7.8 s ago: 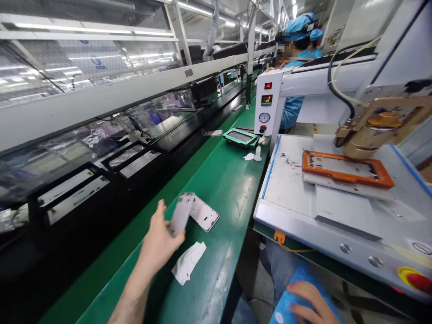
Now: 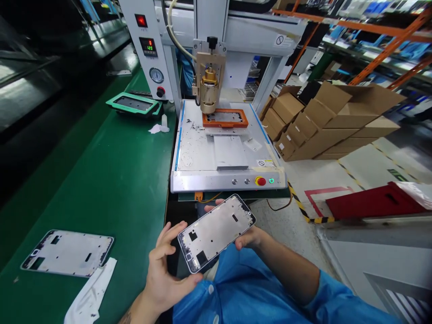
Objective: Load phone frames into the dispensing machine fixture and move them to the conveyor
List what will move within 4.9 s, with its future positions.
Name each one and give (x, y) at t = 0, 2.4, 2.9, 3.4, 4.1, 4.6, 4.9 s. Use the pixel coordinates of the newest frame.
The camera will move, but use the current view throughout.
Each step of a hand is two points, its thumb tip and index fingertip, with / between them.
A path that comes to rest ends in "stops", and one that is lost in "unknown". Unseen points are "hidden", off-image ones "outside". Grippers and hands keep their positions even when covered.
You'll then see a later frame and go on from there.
silver phone frame: (67, 253) (67, 259) (66, 247) (79, 239) (125, 193) (119, 193) (118, 194)
silver phone frame: (216, 232) outside stops
left hand: (199, 266)/(176, 249) (45, 264)/(92, 215) (10, 275)/(58, 216) (54, 259)/(75, 213) (123, 202)/(109, 191) (120, 201)/(110, 191) (120, 201)/(112, 190)

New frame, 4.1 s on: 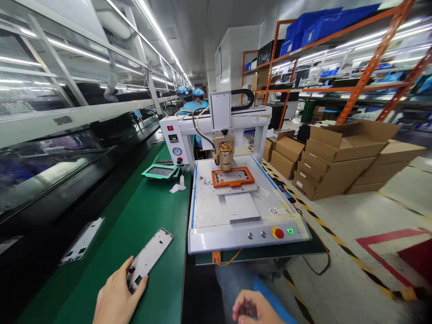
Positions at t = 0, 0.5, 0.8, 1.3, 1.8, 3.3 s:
silver phone frame: (149, 257) (146, 257) (148, 256) (148, 254) (148, 253) (113, 264)
orange hinged fixture: (233, 177) (233, 177) (228, 177) (226, 176) (232, 189) (227, 186)
left hand: (143, 269)/(131, 257) (140, 269)/(131, 257) (140, 268)/(133, 255) (140, 268)/(134, 254) (140, 267)/(134, 256) (115, 281)/(92, 265)
right hand: (236, 321)/(237, 313) (234, 219)/(235, 216) (236, 183)/(237, 178) (233, 185)/(234, 180) (243, 180)/(243, 185) (145, 269)/(117, 254)

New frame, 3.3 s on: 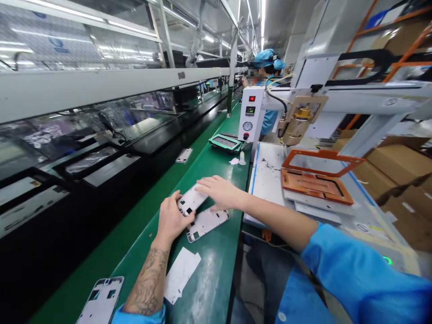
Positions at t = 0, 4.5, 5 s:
silver phone frame: (192, 200) (307, 165) (307, 165)
silver phone frame: (100, 302) (100, 302) (191, 217)
silver phone frame: hidden outside (125, 255)
left hand: (192, 212)/(180, 193) outside (125, 267)/(96, 248)

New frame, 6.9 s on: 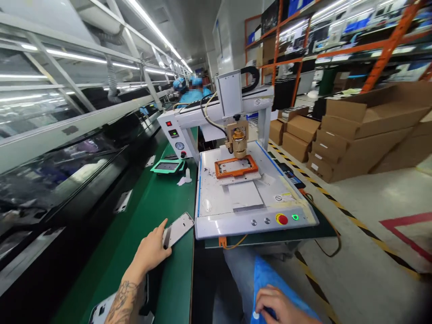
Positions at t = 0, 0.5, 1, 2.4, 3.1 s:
silver phone frame: (236, 167) (236, 167) (236, 167) (236, 167) (240, 179)
orange hinged fixture: (236, 167) (236, 167) (236, 167) (239, 178) (238, 171)
left hand: (165, 246)/(166, 219) (160, 250)/(152, 226) (158, 252)/(152, 227) (160, 250)/(152, 226) (165, 246)/(158, 224)

